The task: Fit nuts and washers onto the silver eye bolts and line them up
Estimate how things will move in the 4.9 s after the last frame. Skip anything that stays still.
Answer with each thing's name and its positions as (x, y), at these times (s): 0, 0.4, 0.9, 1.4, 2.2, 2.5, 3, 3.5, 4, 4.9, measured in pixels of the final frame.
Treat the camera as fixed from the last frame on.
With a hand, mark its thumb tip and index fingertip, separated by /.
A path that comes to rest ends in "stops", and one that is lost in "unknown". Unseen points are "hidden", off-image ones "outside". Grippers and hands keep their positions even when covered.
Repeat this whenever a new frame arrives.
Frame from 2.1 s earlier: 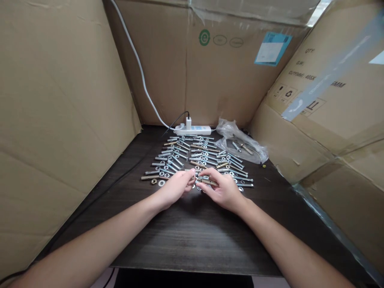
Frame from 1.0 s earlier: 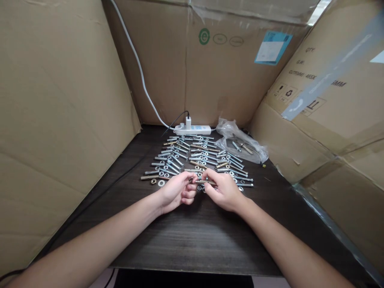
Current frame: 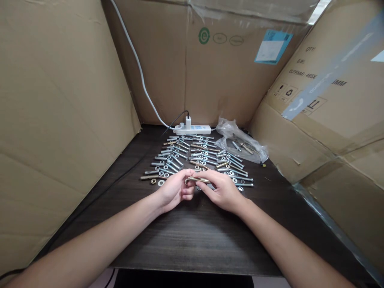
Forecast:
long brass bolt: (202, 180) (204, 181) (251, 188) (261, 196) (261, 195) (265, 195) (272, 195) (244, 192) stops
brass flat washer: (187, 181) hidden hidden hidden hidden hidden hidden (243, 195) stops
brass sleeved expansion bolt: (247, 148) (247, 148) (247, 148) (247, 148) (247, 148) (247, 148) (247, 148) (247, 148) (247, 148) (216, 154)
left hand: (195, 175)/(194, 179) (201, 177)/(199, 181) (205, 186)/(206, 184) (236, 192)/(232, 192) (239, 198)/(236, 194) (252, 214)/(248, 208) (250, 207)/(250, 204) (250, 235)/(253, 220) (242, 250)/(244, 247) (208, 178)/(213, 174)
right hand: (200, 184)/(193, 177) (200, 184)/(194, 176) (245, 189)/(240, 188) (252, 196)/(245, 193) (255, 191)/(249, 191) (258, 190)/(253, 190) (259, 190)/(254, 189) (258, 191)/(252, 194) (253, 155)/(247, 155) (218, 155)/(215, 161)

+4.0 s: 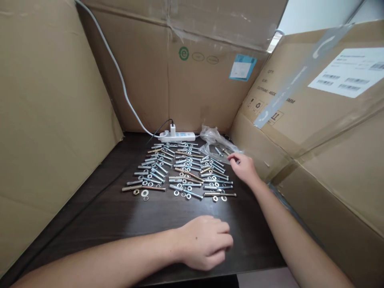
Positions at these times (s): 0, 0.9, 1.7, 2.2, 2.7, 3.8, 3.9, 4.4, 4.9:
brass sleeved expansion bolt: (226, 152) (199, 162) (185, 179) (182, 180) (183, 180) (183, 185) (184, 183) (226, 153) (225, 154)
left hand: (223, 253)/(225, 250) (190, 186)/(195, 182) (182, 184)/(186, 184) (181, 184)/(181, 189) (180, 185)/(182, 184) (185, 189)/(183, 194) (185, 188)/(182, 193) (183, 193)/(182, 198) (177, 187)/(182, 182)
right hand: (233, 161)/(228, 161) (200, 163)/(199, 168) (185, 185)/(185, 189) (182, 189)/(182, 191) (185, 183)/(184, 186) (185, 182)/(191, 196) (189, 177)/(195, 191) (227, 154)/(229, 157) (216, 154)/(220, 155)

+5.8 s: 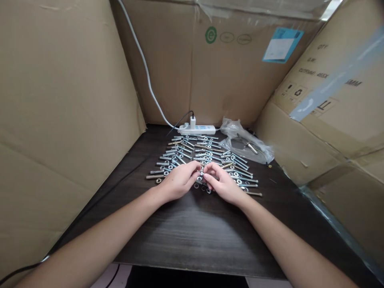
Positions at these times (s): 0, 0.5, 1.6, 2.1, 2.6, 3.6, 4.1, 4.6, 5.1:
silver sleeved expansion bolt: (203, 170) (207, 171) (207, 175) (207, 175) (204, 177) (203, 177) (205, 179) (208, 179) (209, 179)
left hand: (200, 173)/(201, 174) (200, 175)/(203, 174) (201, 176)/(204, 174) (202, 178)/(203, 172) (201, 174)/(196, 183) (199, 174)/(200, 175) (201, 174)/(199, 179) (202, 178)/(204, 179) (203, 181)/(205, 177)
right hand: (206, 174)/(206, 174) (207, 176)/(206, 177) (204, 178)/(202, 178) (205, 177)/(204, 177) (202, 181)/(199, 180) (204, 181)/(201, 179) (204, 182)/(201, 178) (206, 181)/(203, 178) (207, 180)/(204, 177)

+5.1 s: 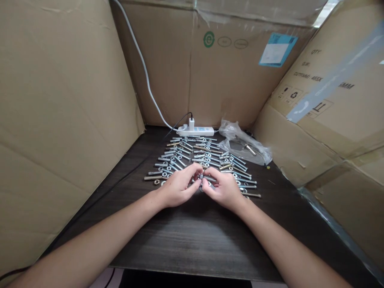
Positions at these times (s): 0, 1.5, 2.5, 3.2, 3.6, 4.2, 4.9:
silver sleeved expansion bolt: (206, 178) (208, 177) (210, 176) (211, 176) (206, 175) (204, 178) (244, 165)
small silver hex nut: (200, 177) hidden (194, 170) (192, 169) (194, 175) hidden hidden
left hand: (201, 182)/(203, 177) (195, 183)/(206, 178) (196, 177)/(200, 171) (195, 164)/(191, 177) (198, 168)/(197, 178) (207, 178)/(203, 184) (204, 160)/(203, 169)
right hand: (204, 181)/(202, 178) (206, 180)/(203, 178) (207, 178)/(206, 177) (207, 178)/(206, 177) (203, 179)/(199, 174) (203, 185)/(197, 175) (244, 167)/(243, 167)

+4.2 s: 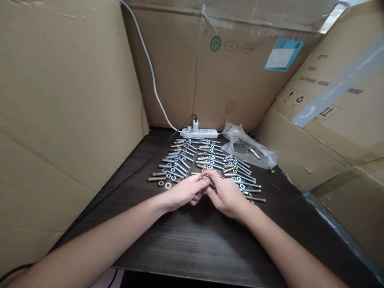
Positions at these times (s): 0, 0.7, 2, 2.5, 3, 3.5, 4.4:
silver sleeved expansion bolt: (209, 181) (249, 169) (273, 164) (269, 169) stops
long silver bolt: hidden (217, 193) (217, 193) (217, 193) (217, 193) (217, 193) (220, 186)
left hand: (212, 180)/(208, 186) (209, 162)/(208, 171) (269, 173)/(266, 174) (261, 166)/(263, 168) (214, 180)/(217, 185) (192, 172)/(194, 175) (200, 180)/(204, 179)
right hand: (208, 188)/(202, 177) (249, 170)/(248, 170) (277, 165)/(267, 162) (276, 161)/(269, 160) (251, 168)/(245, 169) (228, 185)/(227, 188) (218, 185)/(217, 184)

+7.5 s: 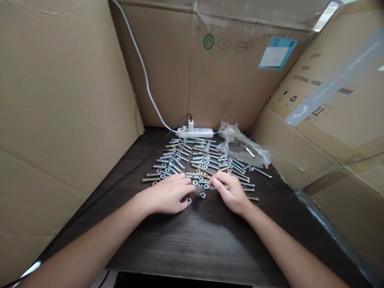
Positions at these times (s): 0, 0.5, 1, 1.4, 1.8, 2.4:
long silver bolt: (214, 185) (211, 188) (206, 186) (206, 188) (208, 193) (209, 192)
silver flat washer: (188, 200) (196, 189) (200, 185) (202, 185) (205, 192) (205, 192)
left hand: (191, 202)/(190, 201) (195, 190)/(192, 194) (200, 184)/(205, 186) (202, 185)/(204, 189) (205, 193)/(209, 193) (205, 189)/(207, 190)
right hand: (213, 180)/(210, 188) (213, 184)/(209, 191) (211, 188)/(204, 195) (213, 190)/(205, 198) (211, 192)/(205, 188) (211, 187)/(206, 192)

